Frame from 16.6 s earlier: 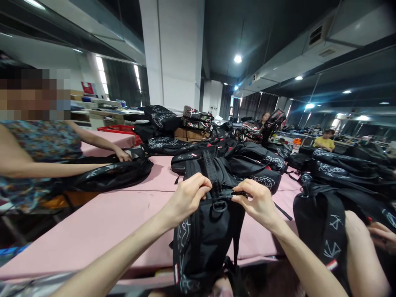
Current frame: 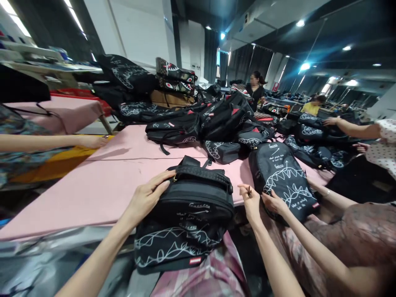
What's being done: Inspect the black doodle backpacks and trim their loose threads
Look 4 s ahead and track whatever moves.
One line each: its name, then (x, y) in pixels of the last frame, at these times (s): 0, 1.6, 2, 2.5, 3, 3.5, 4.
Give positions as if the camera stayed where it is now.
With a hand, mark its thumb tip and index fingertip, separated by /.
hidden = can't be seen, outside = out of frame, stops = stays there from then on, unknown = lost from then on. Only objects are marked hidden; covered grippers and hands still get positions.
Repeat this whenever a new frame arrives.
small thread snips: (249, 191) (222, 190) (223, 189) (230, 189) (238, 215) (250, 212) (207, 246)
black doodle backpack: (184, 219) (188, 239) (190, 204) (192, 198) (190, 211) (189, 247) (190, 254)
left hand: (169, 183)/(173, 174) (160, 196)/(160, 205) (159, 193)/(163, 198) unknown
right hand: (239, 188)/(235, 189) (223, 191)/(220, 189) (224, 189)/(219, 187) (226, 187)/(225, 184) (227, 203)/(228, 200) (242, 210)/(235, 209) (210, 245)/(201, 247)

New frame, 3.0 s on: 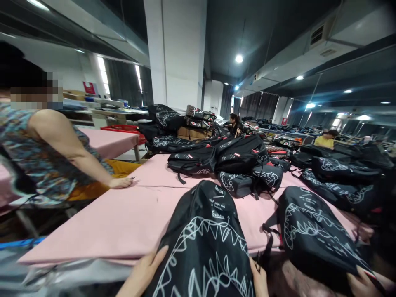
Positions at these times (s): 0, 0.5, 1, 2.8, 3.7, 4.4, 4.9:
small thread snips: (257, 266) (274, 263) outside outside (262, 184) (231, 204) (218, 210)
black doodle backpack: (204, 252) outside outside (210, 251) (210, 205) (187, 209) (174, 214)
left hand: (166, 245)/(168, 248) (191, 295)/(183, 265) (215, 270)/(229, 236) (199, 247)/(195, 230) unknown
right hand: (245, 247)/(245, 243) (264, 257)/(256, 255) outside (228, 286)/(234, 258) (255, 180)/(251, 173) (223, 206)/(221, 199) (211, 211)/(208, 214)

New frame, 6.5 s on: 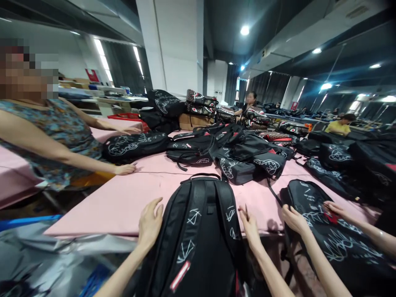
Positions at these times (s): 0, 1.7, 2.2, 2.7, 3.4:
small thread snips: (247, 214) (239, 183) (244, 190) (250, 198) (248, 203)
black doodle backpack: (198, 243) (195, 215) (202, 219) (198, 223) (191, 238)
left hand: (166, 208)/(167, 202) (193, 173)/(191, 172) (231, 174)/(229, 178) (228, 174)/(228, 173) (176, 176)/(178, 177)
right hand: (232, 220)/(228, 220) (280, 187)/(276, 184) unknown

